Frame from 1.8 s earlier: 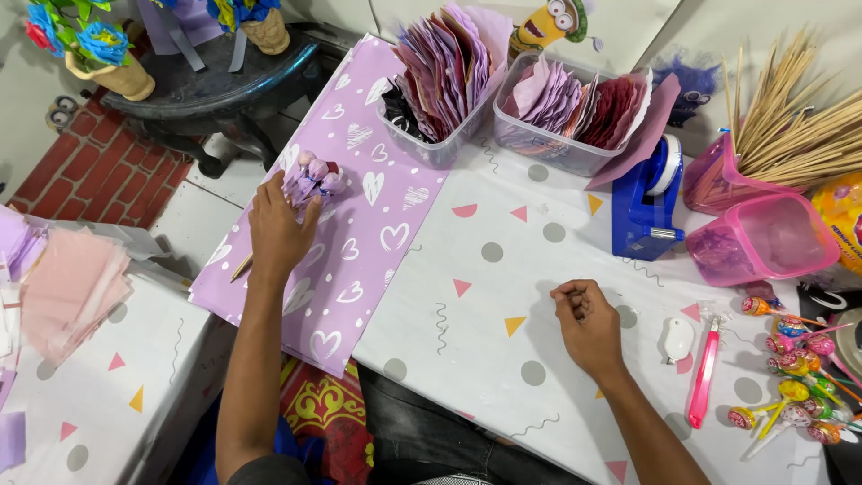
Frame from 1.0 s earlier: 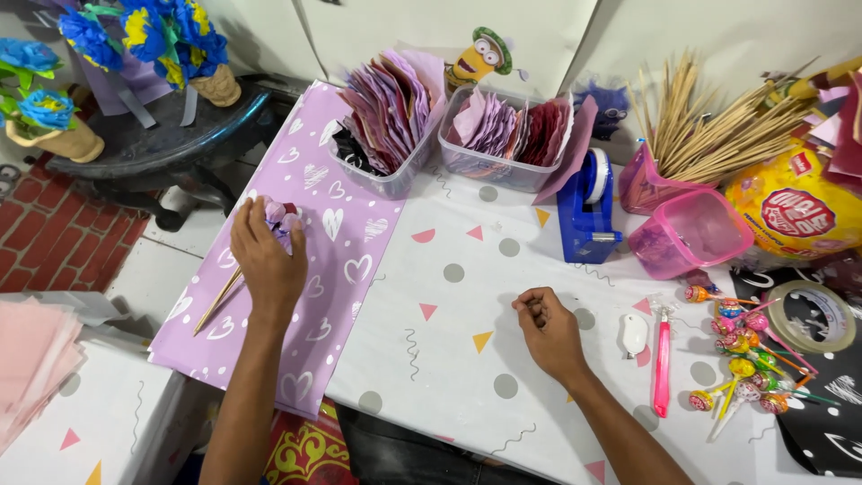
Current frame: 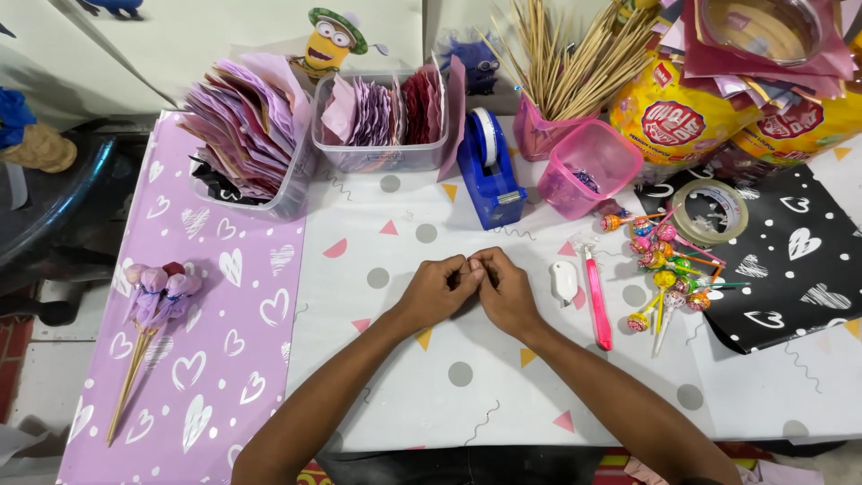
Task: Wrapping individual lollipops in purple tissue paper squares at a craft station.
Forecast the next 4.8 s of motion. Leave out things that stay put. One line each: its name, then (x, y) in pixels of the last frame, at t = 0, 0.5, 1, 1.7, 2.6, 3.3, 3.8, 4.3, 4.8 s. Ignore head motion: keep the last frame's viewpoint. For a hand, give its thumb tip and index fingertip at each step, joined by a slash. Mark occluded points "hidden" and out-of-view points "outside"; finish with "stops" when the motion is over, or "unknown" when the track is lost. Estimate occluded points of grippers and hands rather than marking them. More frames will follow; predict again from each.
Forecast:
yellow lollipop with yellow stick: hidden hidden hidden hidden hidden hidden (653, 256) (637, 232) (489, 272)
left hand: (477, 274)/(462, 287) (473, 274)/(456, 279) (468, 265)/(462, 265) (469, 269)/(461, 257) (439, 244)/(438, 254) (412, 230)/(421, 218) (405, 225)/(418, 214) (420, 230)/(421, 239) (471, 285)/(471, 256)
right hand: (476, 261)/(469, 264) (472, 264)/(466, 264) (482, 270)/(478, 261) (485, 270)/(482, 263) (487, 265)/(483, 262) (561, 235)/(563, 238) (632, 260)/(656, 243) (621, 224)/(636, 215) (482, 274)/(494, 258)

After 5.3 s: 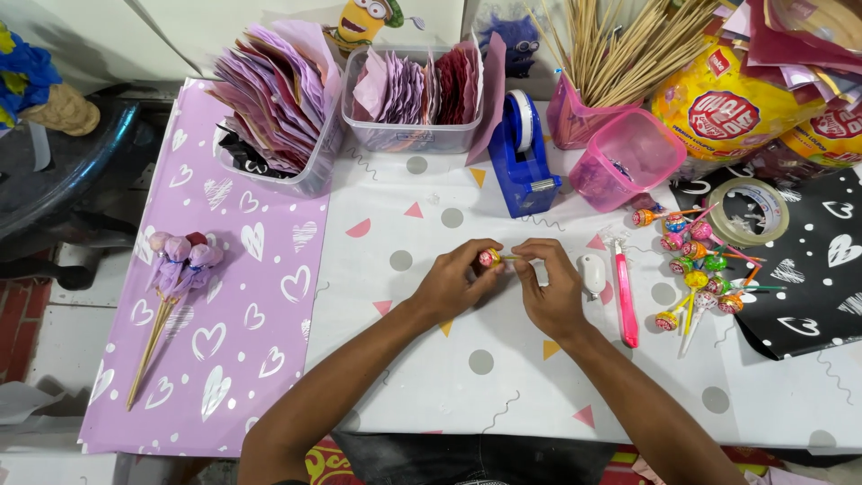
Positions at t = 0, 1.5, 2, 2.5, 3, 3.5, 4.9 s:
yellow lollipop with yellow stick: (490, 257) (450, 225) (458, 245) (469, 251) (474, 246) stops
pink utility knife: (625, 295) (625, 295) (625, 295) (625, 295) (625, 295) (641, 299) (650, 267)
left hand: (499, 273)/(500, 245) (461, 227)/(460, 218) (474, 234)/(480, 228) (478, 243)/(489, 243) (478, 242)/(483, 253) stops
right hand: (518, 256)/(519, 253) (512, 266)/(516, 251) (574, 227)/(572, 227) (629, 223)/(630, 218) (613, 257)/(632, 269) (634, 249)/(635, 251) (626, 241)/(630, 255)

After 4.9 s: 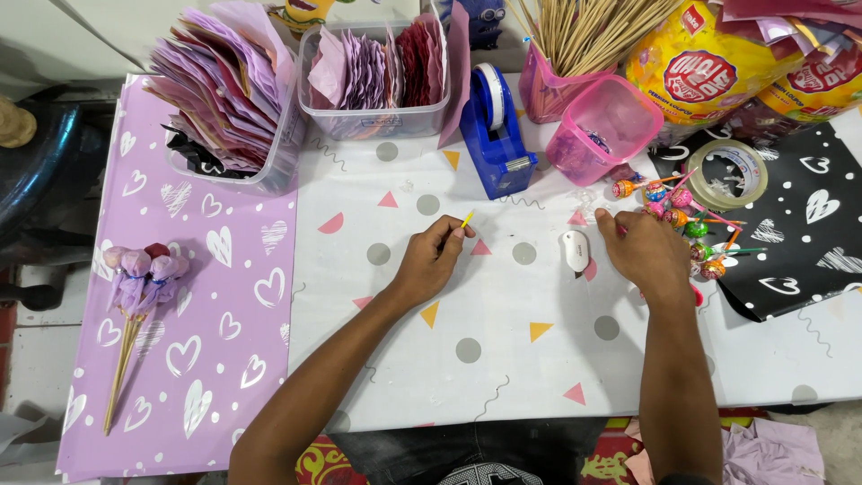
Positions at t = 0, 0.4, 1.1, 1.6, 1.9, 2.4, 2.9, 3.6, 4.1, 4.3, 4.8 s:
yellow lollipop with yellow stick: (454, 234) (455, 234) (456, 239) (471, 253) (474, 252) (473, 253) (463, 259) (462, 251) (466, 254) stops
pink utility knife: (633, 240) (612, 221) (551, 229) (498, 251) (497, 250) (496, 251) (493, 251) (506, 241) (496, 250) stops
left hand: (457, 231)/(469, 239) (456, 233)/(465, 243) (461, 234)/(471, 243) (479, 258)/(482, 263) (478, 255)/(477, 263) (478, 250)/(475, 265) (480, 251)/(479, 262) (471, 244)/(478, 251) (474, 248)/(477, 254) stops
right hand: (607, 214)/(612, 228) (599, 224)/(604, 225) (546, 228)/(532, 202) (493, 258)/(495, 255) (491, 255)/(494, 255) (490, 254)/(491, 253) (489, 254)/(491, 252) (506, 243)/(503, 241) (491, 252)/(489, 251) stops

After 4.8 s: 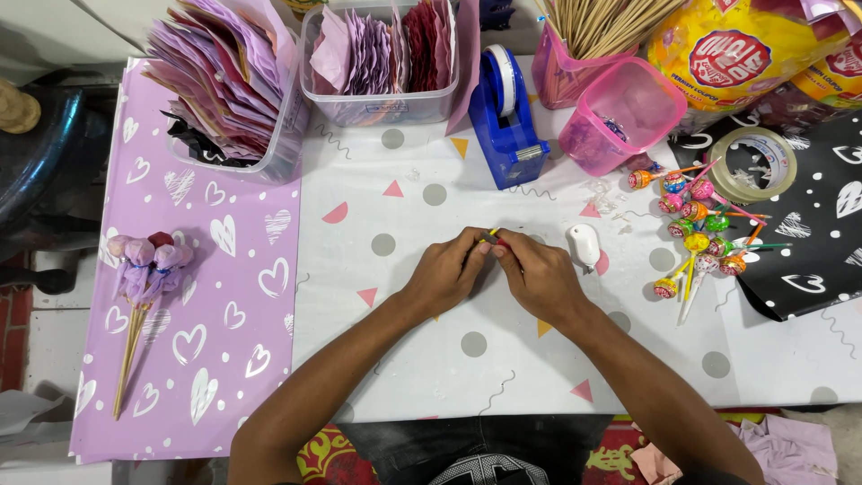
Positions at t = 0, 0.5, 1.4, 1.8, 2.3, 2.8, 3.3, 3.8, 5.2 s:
yellow lollipop with yellow stick: (478, 244) (479, 244) (476, 245) (467, 250) (466, 252) (464, 249) (474, 256) (483, 254) (461, 246)
pink utility knife: (501, 244) (500, 244) (499, 244) (498, 244) (500, 245) (516, 234) (529, 244) (531, 268) (617, 196)
right hand: (497, 247)/(496, 243) (494, 245)/(490, 230) (493, 246)/(490, 224) (493, 247)/(490, 224) (494, 247)/(488, 226) (513, 231)/(503, 215) (510, 244)/(506, 242) (507, 250)/(502, 257) (603, 196)/(613, 178)

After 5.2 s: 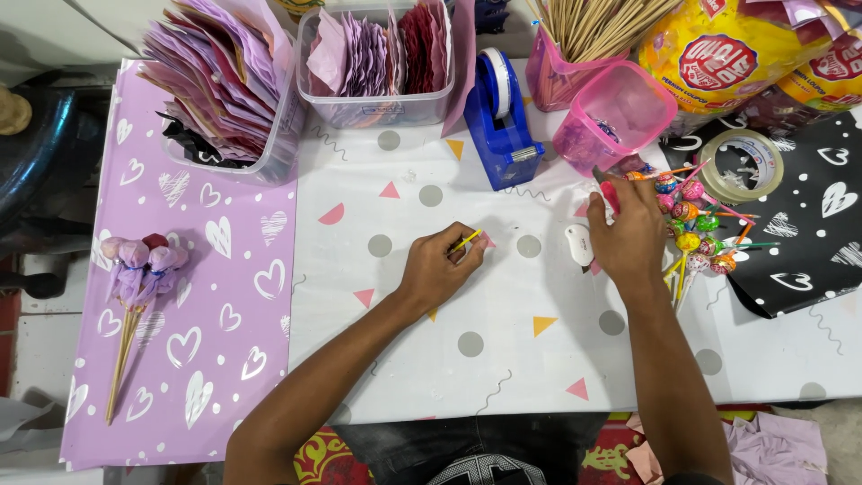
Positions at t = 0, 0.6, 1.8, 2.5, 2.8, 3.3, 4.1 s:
yellow lollipop with yellow stick: (458, 247) (459, 247) (464, 232) (483, 237) (455, 249) (472, 216) (479, 198)
pink utility knife: (612, 197) (532, 231) (563, 206) (574, 234) stops
left hand: (480, 244)/(473, 247) (476, 243)/(463, 259) (463, 236)/(478, 243) (484, 245)/(489, 235) (486, 246)/(477, 215) (473, 231)/(459, 203) (242, 98)/(207, 95)
right hand: (598, 197)/(607, 179) (528, 236)/(532, 216) (565, 210)/(569, 205) (505, 241)/(499, 221) (503, 244)/(498, 243) (494, 245)/(487, 244) (497, 236)/(488, 234)

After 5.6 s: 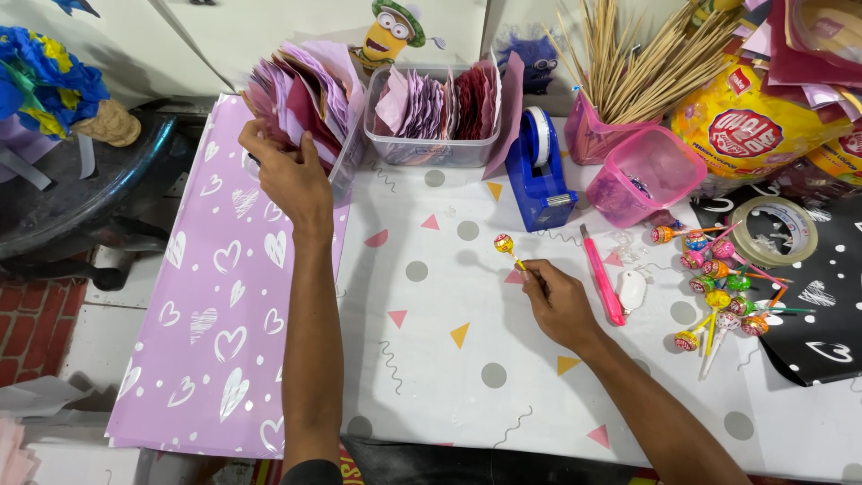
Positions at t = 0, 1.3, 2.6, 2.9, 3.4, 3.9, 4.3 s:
yellow lollipop with yellow stick: (504, 244) (498, 249) (502, 246) (527, 233) (525, 233) stops
thin stack of lilac tissue squares: (299, 108) (300, 117) (338, 92) (485, 147) (438, 208) stops
left hand: (306, 140)/(266, 126) (310, 147)/(277, 136) (304, 130)/(276, 124) (446, 175)/(450, 170) (455, 239)/(459, 240) (471, 252)/(466, 228) (454, 248)/(462, 229)
right hand: (529, 278)/(519, 276) (528, 277)/(519, 275) (532, 275)/(523, 272) (550, 268)/(539, 262) stops

